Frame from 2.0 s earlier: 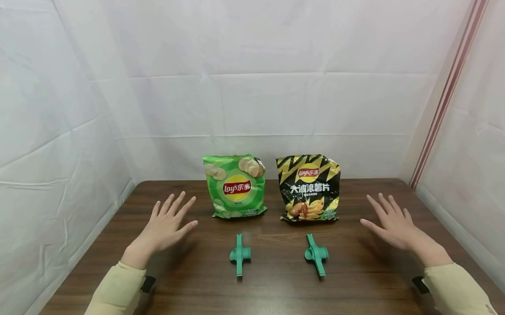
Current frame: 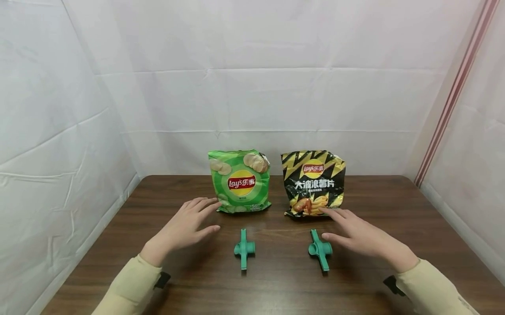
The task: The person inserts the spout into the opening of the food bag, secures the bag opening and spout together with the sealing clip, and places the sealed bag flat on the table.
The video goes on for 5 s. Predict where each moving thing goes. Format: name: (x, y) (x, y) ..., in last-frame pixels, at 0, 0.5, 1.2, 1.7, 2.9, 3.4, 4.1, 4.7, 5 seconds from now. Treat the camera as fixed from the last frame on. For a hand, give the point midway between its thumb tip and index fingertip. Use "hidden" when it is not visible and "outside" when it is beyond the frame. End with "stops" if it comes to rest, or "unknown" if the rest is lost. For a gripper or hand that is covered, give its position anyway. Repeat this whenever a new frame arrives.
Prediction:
teal capped spout: (249, 248) (249, 248) (249, 248) (249, 248) (249, 248) (249, 247) (250, 248) (250, 242) (251, 237)
left hand: (218, 212) (222, 214) (226, 216) (228, 217) (230, 217) (230, 217) (230, 215) (230, 213) (230, 210)
right hand: (314, 217) (299, 220) (280, 223) (270, 225) (249, 233) (246, 241) (248, 244) (248, 236) (247, 233)

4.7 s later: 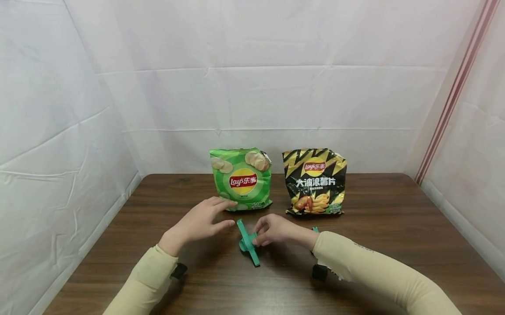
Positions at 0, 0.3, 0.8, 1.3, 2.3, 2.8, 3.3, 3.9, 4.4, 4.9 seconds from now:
teal hinged sealing clip: (248, 242) (249, 239) (248, 231) (254, 222) (255, 220) (253, 219) (251, 219) (246, 217) stops
teal capped spout: (252, 240) (252, 235) (252, 227) (257, 217) (257, 213) (256, 213) (254, 212) stops
right hand: (249, 234) (249, 231) (248, 224) (252, 213) (249, 208) (248, 209) (247, 208) stops

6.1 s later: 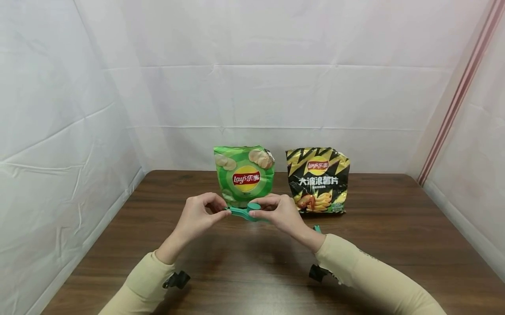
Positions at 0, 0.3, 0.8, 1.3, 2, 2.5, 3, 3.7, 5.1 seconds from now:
teal hinged sealing clip: (249, 215) (248, 215) (248, 216) (248, 215) (248, 218) (247, 222) (245, 226) (249, 236) (248, 241)
teal capped spout: (253, 209) (253, 209) (252, 209) (253, 207) (251, 209) (250, 212) (248, 216) (249, 216) (263, 207)
left hand: (225, 208) (225, 208) (224, 209) (226, 210) (225, 214) (224, 218) (222, 221) (223, 228) (222, 236)
right hand: (245, 206) (245, 204) (244, 206) (245, 203) (244, 205) (243, 209) (242, 212) (244, 208) (260, 198)

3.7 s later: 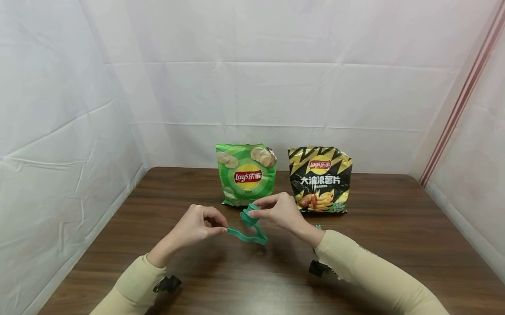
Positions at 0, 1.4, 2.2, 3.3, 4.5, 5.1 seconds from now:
teal capped spout: (250, 214) (265, 205) (269, 203) (273, 197) stops
left hand: (224, 226) (223, 234) (221, 236) (217, 214) (209, 165) (216, 149)
right hand: (246, 207) (261, 197) (265, 195) (270, 189) stops

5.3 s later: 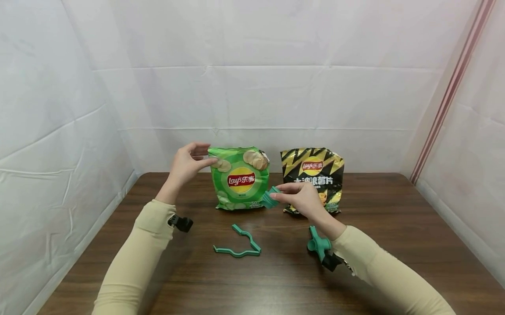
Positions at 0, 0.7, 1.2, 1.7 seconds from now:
teal capped spout: (270, 198) (271, 196) (274, 189) (276, 176)
left hand: (211, 152) (211, 157) (211, 162) (211, 163)
right hand: (268, 190) (268, 189) (271, 182) (274, 170)

